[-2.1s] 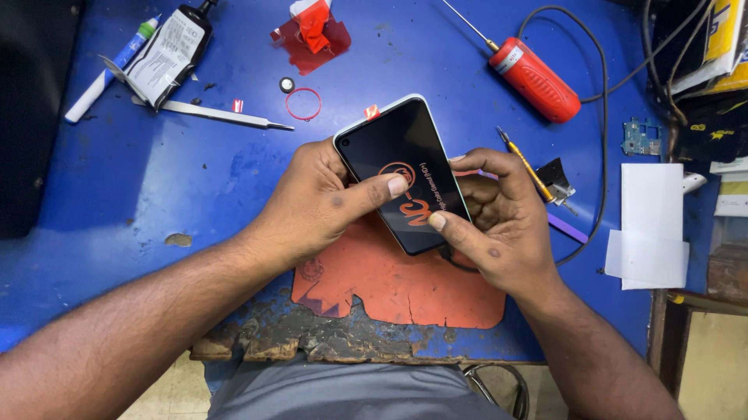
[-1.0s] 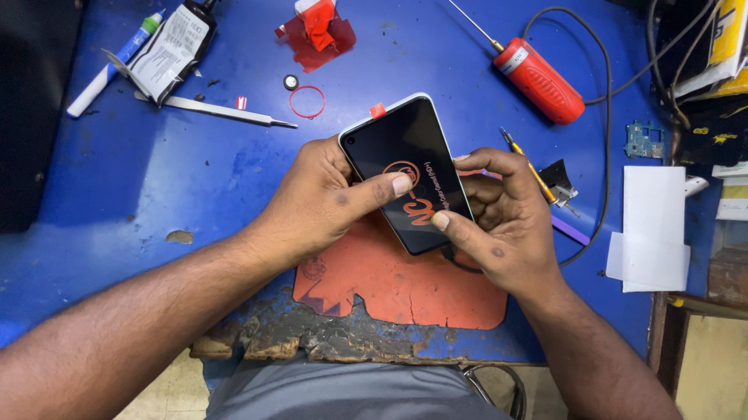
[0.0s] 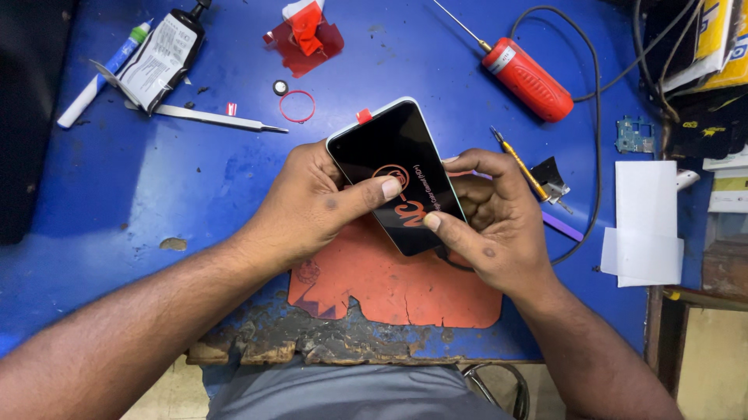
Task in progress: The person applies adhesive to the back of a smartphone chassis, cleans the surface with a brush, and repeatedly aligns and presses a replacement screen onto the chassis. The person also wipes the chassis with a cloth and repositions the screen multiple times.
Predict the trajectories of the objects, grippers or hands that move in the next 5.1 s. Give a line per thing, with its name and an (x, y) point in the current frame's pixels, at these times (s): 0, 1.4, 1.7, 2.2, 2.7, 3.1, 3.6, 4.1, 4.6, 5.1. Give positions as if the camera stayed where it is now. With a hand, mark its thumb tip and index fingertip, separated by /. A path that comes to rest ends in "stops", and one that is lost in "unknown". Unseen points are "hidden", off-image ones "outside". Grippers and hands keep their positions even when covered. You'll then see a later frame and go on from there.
left hand: (393, 185)/(403, 173) (392, 185)/(401, 170) (392, 184)/(401, 171) (393, 184)/(401, 171) (390, 185)/(400, 169) (388, 183)/(399, 164) (385, 178)/(393, 147) (379, 165)/(393, 145) (376, 162)/(391, 140) (375, 158)/(391, 136)
right hand: (432, 219)/(452, 163) (431, 219)/(451, 162) (432, 217)/(451, 163) (432, 217)/(451, 163) (430, 217)/(449, 163) (430, 217)/(454, 158) (432, 217)/(428, 207) (429, 222)/(431, 203) (431, 222)/(433, 201) (431, 226)/(434, 208)

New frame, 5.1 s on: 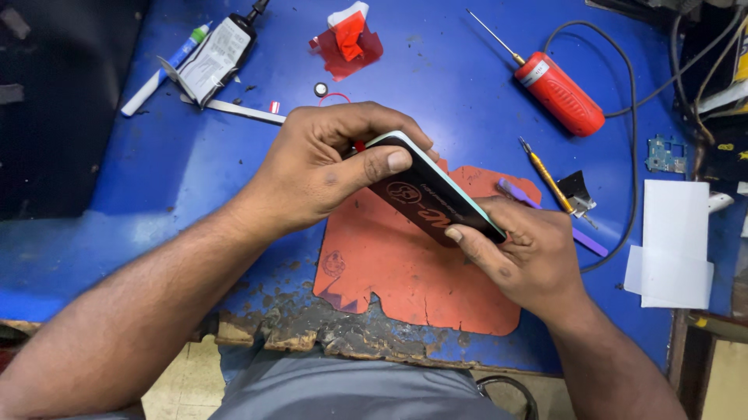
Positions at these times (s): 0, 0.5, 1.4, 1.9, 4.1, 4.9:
smartphone with orange logo on screen: (428, 191) (425, 194) (423, 192) (428, 170) (458, 141) (433, 153)
left hand: (405, 161)/(422, 141) (405, 161)/(416, 144) (410, 149)/(422, 131) (423, 175)/(434, 178) unknown
right hand: (453, 232)/(457, 214) (444, 240)/(459, 177) (450, 237)/(469, 159) (456, 221)/(484, 141) (475, 191)/(489, 137) (456, 209)/(468, 158)

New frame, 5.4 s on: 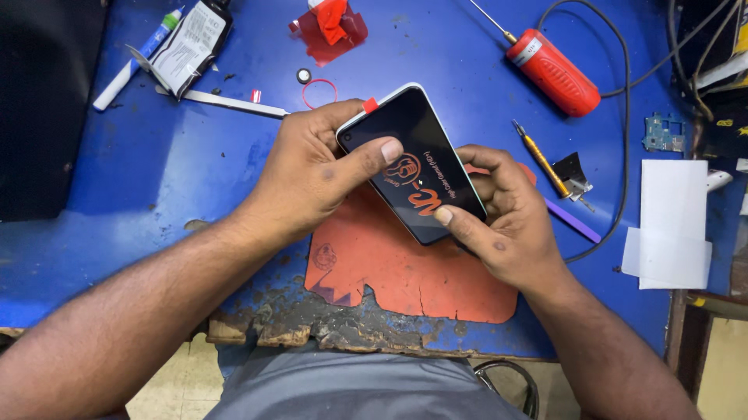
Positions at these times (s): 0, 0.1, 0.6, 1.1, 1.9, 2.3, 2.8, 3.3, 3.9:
smartphone with orange logo on screen: (411, 165) (413, 166) (412, 178) (412, 176) (406, 161) (407, 173) (410, 178) (404, 175) (393, 191)
left hand: (396, 148)/(402, 126) (395, 151)/(402, 127) (396, 153)/(412, 122) (396, 148)/(406, 120) (388, 133)/(398, 106) (385, 162)/(398, 127) (389, 166)/(397, 143) (385, 158)/(385, 143) (349, 109)/(341, 97)
right hand: (444, 213)/(451, 157) (444, 214)/(452, 157) (442, 221)/(446, 167) (443, 218)/(444, 162) (455, 206)/(446, 171) (451, 211)/(446, 184) (456, 216)/(446, 186) (419, 234)/(440, 168) (415, 245)/(425, 183)

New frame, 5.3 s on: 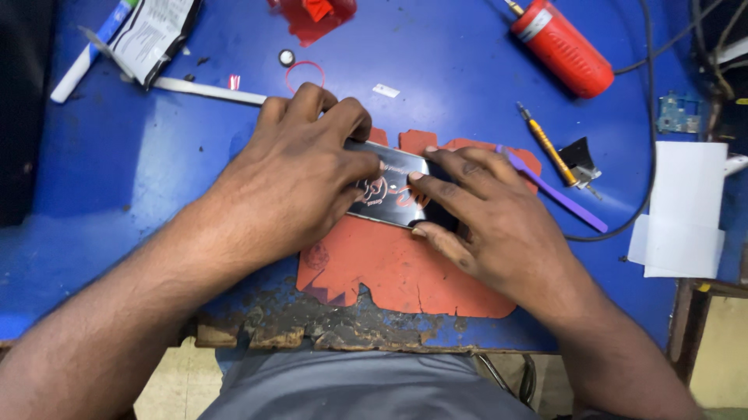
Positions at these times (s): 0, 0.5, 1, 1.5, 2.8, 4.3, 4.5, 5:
left hand: (360, 189)/(369, 174) (354, 196)/(365, 175) (353, 192)/(371, 166) (350, 196)/(376, 135) (342, 199)/(369, 138) (350, 200)/(375, 142) (353, 204)/(376, 145) (355, 207)/(376, 142)
right hand: (418, 237)/(418, 180) (415, 239)/(413, 180) (423, 228)/(415, 181) (429, 222)/(416, 179) (491, 247)/(477, 227) (479, 190)/(481, 175) (465, 189)/(470, 168) (421, 243)/(428, 157)

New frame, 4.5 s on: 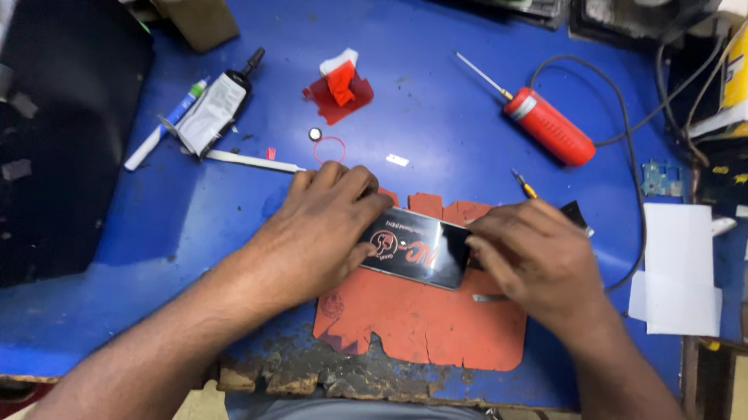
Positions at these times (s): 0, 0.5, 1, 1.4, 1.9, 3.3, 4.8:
smartphone with orange logo on screen: (404, 245) (404, 247) (404, 253) (405, 253) (414, 271) (428, 235) (426, 252)
left hand: (366, 256)/(387, 203) (368, 259)/(387, 202) (363, 266)/(380, 209) (367, 272)/(377, 207) (363, 279)/(366, 246) (386, 232)/(392, 215) (395, 251)/(409, 224)
right hand: (469, 244)/(473, 225) (428, 294)/(434, 215) (429, 305)/(438, 225) (437, 293)/(449, 217) (457, 286)/(452, 264) (477, 251)/(479, 238) (466, 276)/(452, 216)

